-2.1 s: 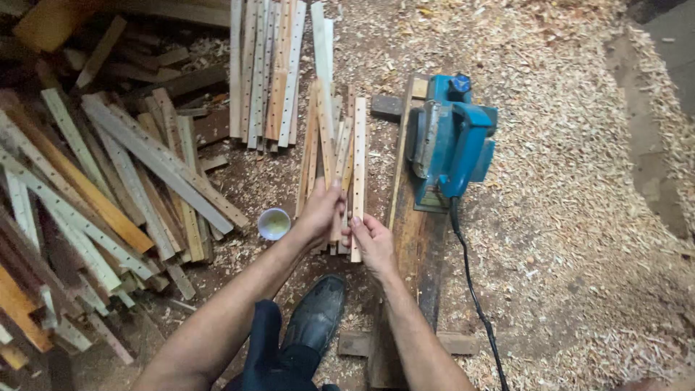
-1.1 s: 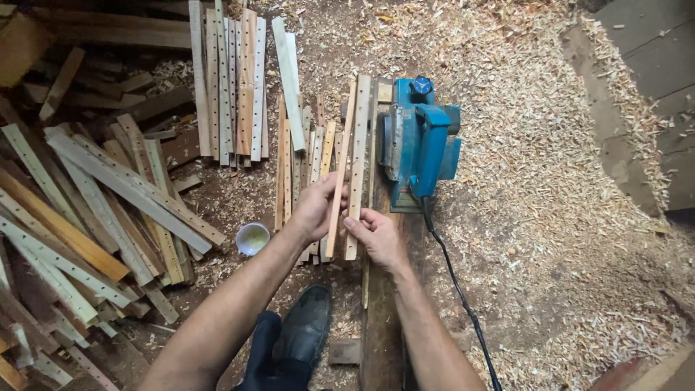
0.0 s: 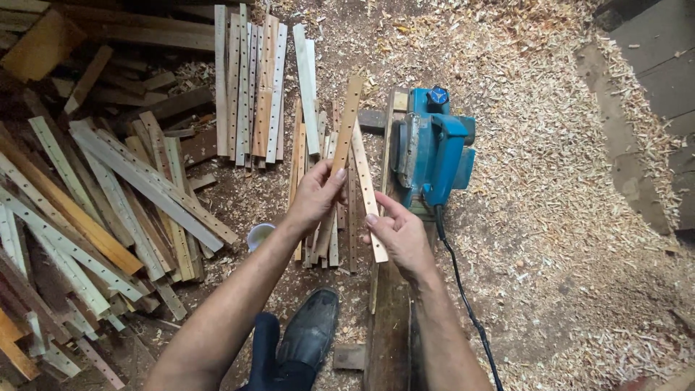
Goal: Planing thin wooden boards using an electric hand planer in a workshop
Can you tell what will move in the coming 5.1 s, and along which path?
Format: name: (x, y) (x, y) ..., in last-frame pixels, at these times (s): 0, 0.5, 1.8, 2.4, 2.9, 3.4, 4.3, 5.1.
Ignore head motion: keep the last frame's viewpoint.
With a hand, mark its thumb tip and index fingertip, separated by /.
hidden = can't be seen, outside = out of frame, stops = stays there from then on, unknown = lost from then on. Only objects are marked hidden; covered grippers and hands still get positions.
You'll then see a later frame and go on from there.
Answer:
blue electric hand planer: (432, 152) (432, 152) (472, 222) (428, 273) (422, 190) (442, 135) (442, 264) (422, 164)
pale wooden strip with holes: (367, 187) (359, 183) (408, 184) (410, 179) (414, 120) (414, 120) (413, 182) (410, 236)
left hand: (341, 169)/(344, 167) (350, 173)/(346, 166) (388, 200)/(418, 204) (392, 157)/(423, 137) (360, 135)/(377, 101) (382, 152)/(378, 144) (413, 168)/(415, 146) (367, 132)/(377, 113)
right hand: (370, 220)/(378, 196) (365, 222)/(366, 211) (500, 196)/(473, 206) (445, 282)/(425, 290) (444, 168)/(426, 199) (475, 95)/(448, 118) (468, 253)/(445, 264) (443, 137)/(423, 162)

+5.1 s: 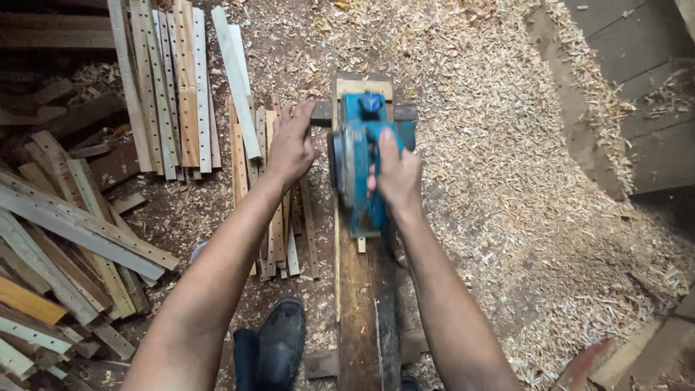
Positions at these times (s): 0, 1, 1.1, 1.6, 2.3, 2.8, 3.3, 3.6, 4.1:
blue electric hand planer: (369, 161) (389, 140) (379, 142) (383, 142) (383, 142) (383, 142) (387, 156) (423, 225) (382, 260)
pale wooden strip with holes: (362, 244) (315, 172) (299, 167) (297, 152) (273, 167) (291, 167) (327, 165) (364, 179) (362, 170)
tan wooden strip with holes: hidden hidden hidden hidden (261, 174) (277, 169) (333, 165) (372, 182) (371, 171)
left hand: (308, 128)/(317, 105) (319, 176)/(317, 180) (305, 173)/(305, 175) (297, 193)/(269, 174) (276, 175)/(280, 172) (307, 175)/(294, 158) (321, 171)/(346, 171) (360, 184)/(376, 187) (356, 152)/(386, 142)
right hand: (385, 132)/(369, 159) (408, 103)/(393, 123) (397, 107)/(406, 108) (326, 179)/(315, 197) (289, 221)/(288, 216) (298, 216)/(305, 204) (431, 119)/(401, 137) (446, 204)/(421, 216) (398, 272)/(378, 279)

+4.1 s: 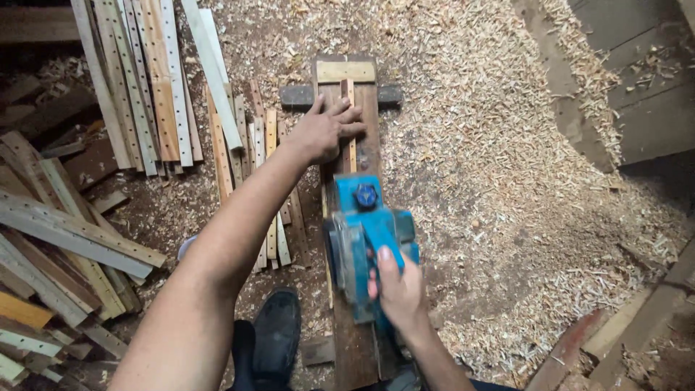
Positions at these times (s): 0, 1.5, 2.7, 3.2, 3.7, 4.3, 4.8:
blue electric hand planer: (371, 245) (354, 96) (404, 225) (372, 257) (350, 144) (398, 140) (416, 195)
pale wooden strip with holes: (346, 155) (345, 207) (340, 163) (341, 159) (345, 231) (345, 231) (357, 62)
tan wooden strip with holes: (353, 155) (346, 204) (346, 164) (347, 159) (351, 231) (351, 231) (369, 59)
left hand: (339, 137)/(370, 126) (291, 121)/(293, 119) (348, 190)/(361, 183) (326, 141)/(362, 122) (273, 117)/(291, 79) (325, 138)/(325, 139) (345, 97)/(350, 78)
right hand: (386, 256)/(368, 265) (379, 42)/(362, 81) (429, 204)/(405, 219) (384, 270)/(374, 288) (359, 111)/(347, 145) (411, 95)/(395, 127) (455, 163)/(421, 184)

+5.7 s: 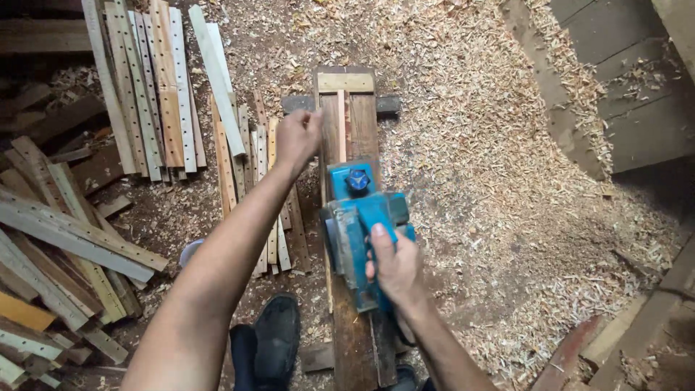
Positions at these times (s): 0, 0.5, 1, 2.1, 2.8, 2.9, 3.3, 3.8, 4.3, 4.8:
blue electric hand planer: (365, 235) (353, 143) (400, 134) (371, 132) stops
pale wooden strip with holes: (347, 136) (347, 136) (349, 168) (208, 110) hidden hidden hidden hidden hidden hidden
tan wooden strip with holes: (341, 136) (341, 136) (344, 168) (200, 109) hidden hidden hidden hidden hidden hidden
plain pinkish wooden slat: hidden hidden hidden hidden (227, 203) (228, 193) (235, 195) (225, 182) (299, 192) (296, 195)
left hand: (320, 116)/(319, 125) (289, 128)/(291, 144) (346, 181)/(336, 187) (199, 152)/(189, 135) (214, 178)/(216, 177) (233, 189)/(227, 187) (236, 198)/(239, 192) (234, 178)/(236, 181) (257, 201)/(235, 187) (261, 203)/(258, 199)
right hand: (375, 225)/(366, 251) (367, 106)/(351, 137) (419, 82)/(398, 113) (186, 192)/(181, 163) (236, 210)/(236, 202) (262, 214)/(261, 204) (255, 231)/(256, 224) (244, 247)/(264, 225) (296, 236)/(300, 236) (295, 240)/(299, 237)

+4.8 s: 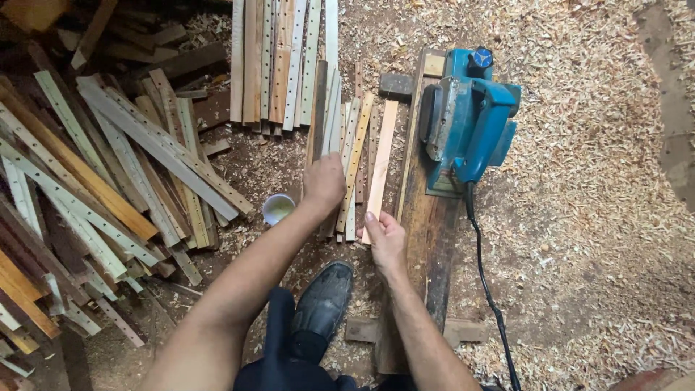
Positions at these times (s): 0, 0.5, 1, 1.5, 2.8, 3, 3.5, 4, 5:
plain pinkish wooden slat: (380, 172) (383, 174) (389, 174) (385, 170) (415, 144) (418, 144) (417, 138) (434, 128) (416, 113)
yellow wooden strip with holes: (354, 163) (354, 163) (354, 163) (360, 153) (401, 143) (400, 140) (401, 136) (416, 127) (404, 109)
left hand: (337, 175)/(336, 170) (346, 158)/(333, 156) (370, 179)/(353, 172) (363, 187)/(359, 173) (416, 151)/(401, 140) (403, 138)/(404, 128) (402, 129)/(415, 127) (425, 124)/(420, 119) (419, 132)/(401, 116)
right hand: (372, 214)/(372, 214) (377, 217)/(378, 215) (381, 218)/(382, 216) (378, 216)/(380, 213) (386, 211)/(390, 200) (391, 210)/(394, 198) (393, 204)/(393, 194) (399, 199)/(400, 193) (525, 73)/(475, 107)

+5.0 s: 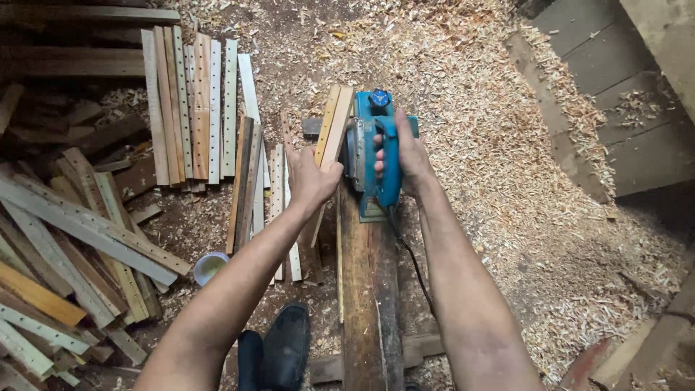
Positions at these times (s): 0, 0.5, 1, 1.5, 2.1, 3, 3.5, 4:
blue electric hand planer: (380, 154) (419, 246) (378, 290) (369, 233) (367, 131) (405, 223) (415, 246) (401, 268)
plain pinkish wooden slat: (331, 152) (366, 188) (366, 186) (364, 144) (364, 144) (319, 201) (354, 183) (363, 188)
yellow wooden strip with holes: (320, 150) (355, 188) (355, 186) (353, 147) (355, 226) (324, 210) (345, 187) (353, 189)
left hand: (338, 168)/(320, 156) (380, 184)/(358, 164) (369, 161)/(369, 137) (350, 135)/(353, 127) (309, 158)/(312, 145) (328, 198)/(331, 200) (355, 224)/(374, 208) (345, 182)/(375, 168)
right hand: (400, 109)/(375, 140) (432, 225)/(415, 237) (384, 299)/(372, 308) (372, 217)/(365, 245) (373, 87)/(364, 120) (428, 196)/(411, 211) (439, 220)/(416, 235) (421, 253)/(403, 264)

